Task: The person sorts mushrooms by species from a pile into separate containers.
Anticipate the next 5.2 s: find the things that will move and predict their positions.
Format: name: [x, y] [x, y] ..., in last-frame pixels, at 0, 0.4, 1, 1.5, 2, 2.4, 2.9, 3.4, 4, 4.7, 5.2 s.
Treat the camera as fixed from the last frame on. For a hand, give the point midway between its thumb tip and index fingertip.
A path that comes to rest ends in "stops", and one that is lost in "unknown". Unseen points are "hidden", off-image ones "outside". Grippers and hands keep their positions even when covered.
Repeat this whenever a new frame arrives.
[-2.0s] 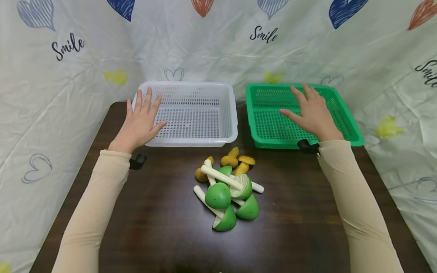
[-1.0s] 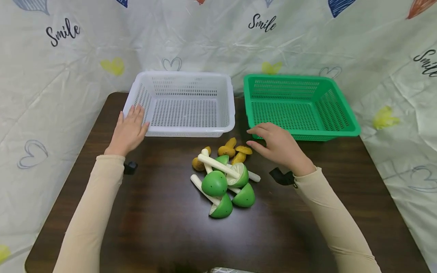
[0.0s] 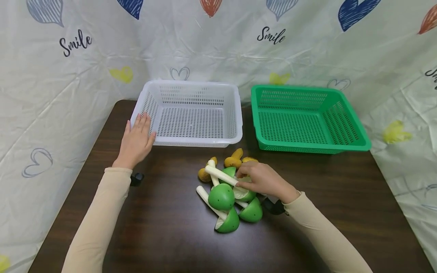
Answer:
green-capped mushroom with white stem: [234, 182] [234, 183] [234, 183] [234, 181] [235, 171] [236, 162] [231, 151] [226, 135] [217, 124] [205, 116] [202, 117]
right hand: [243, 184] [241, 186] [242, 186] [242, 186] [244, 175] [244, 165] [239, 154] [233, 136] [225, 125] [212, 116] [210, 118]

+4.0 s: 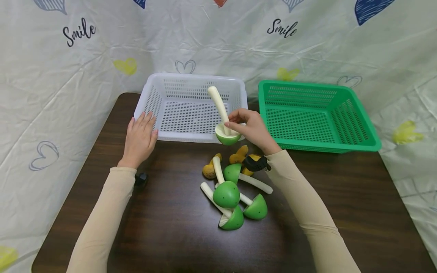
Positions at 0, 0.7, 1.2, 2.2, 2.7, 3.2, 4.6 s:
green-capped mushroom with white stem: [225, 122] [213, 112] [209, 113] [203, 115] [191, 129] stops
right hand: [232, 122] [219, 112] [216, 114] [223, 112] [237, 123] [245, 147] [256, 180]

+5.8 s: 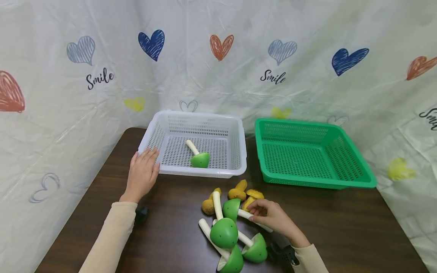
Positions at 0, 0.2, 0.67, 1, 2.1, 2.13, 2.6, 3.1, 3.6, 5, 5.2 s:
green-capped mushroom with white stem: [238, 212] [238, 211] [238, 210] [238, 209] [237, 207] [237, 207] [237, 205] [238, 201] [238, 196] [233, 177] [231, 173]
right hand: [254, 215] [254, 215] [252, 216] [251, 216] [250, 213] [250, 213] [250, 210] [249, 206] [249, 201] [244, 181] [242, 177]

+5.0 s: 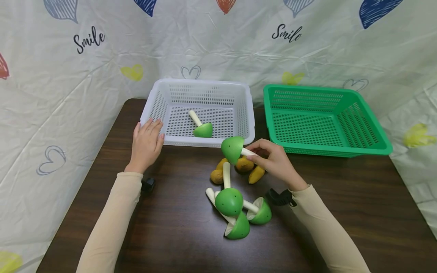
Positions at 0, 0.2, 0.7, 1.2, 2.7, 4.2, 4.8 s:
green-capped mushroom with white stem: [241, 151] [239, 146] [232, 137] [227, 123] [218, 103] [218, 109] [221, 112]
right hand: [252, 155] [250, 150] [244, 141] [238, 128] [229, 108] [229, 105] [231, 114]

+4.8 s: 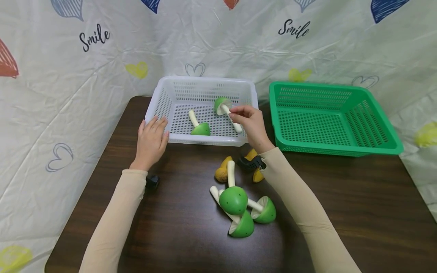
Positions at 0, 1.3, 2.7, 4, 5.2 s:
right hand: [236, 112] [249, 181] [242, 195] [237, 200] [238, 201]

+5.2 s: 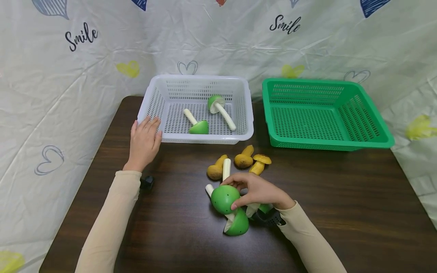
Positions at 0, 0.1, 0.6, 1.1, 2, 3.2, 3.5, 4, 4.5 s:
green-capped mushroom with white stem: [225, 193] [226, 192] [227, 184] [226, 177] [220, 152] [212, 114] [212, 113] [216, 112] [216, 112]
right hand: [231, 198] [232, 197] [233, 189] [232, 182] [227, 158] [216, 116] [216, 113] [219, 110] [219, 109]

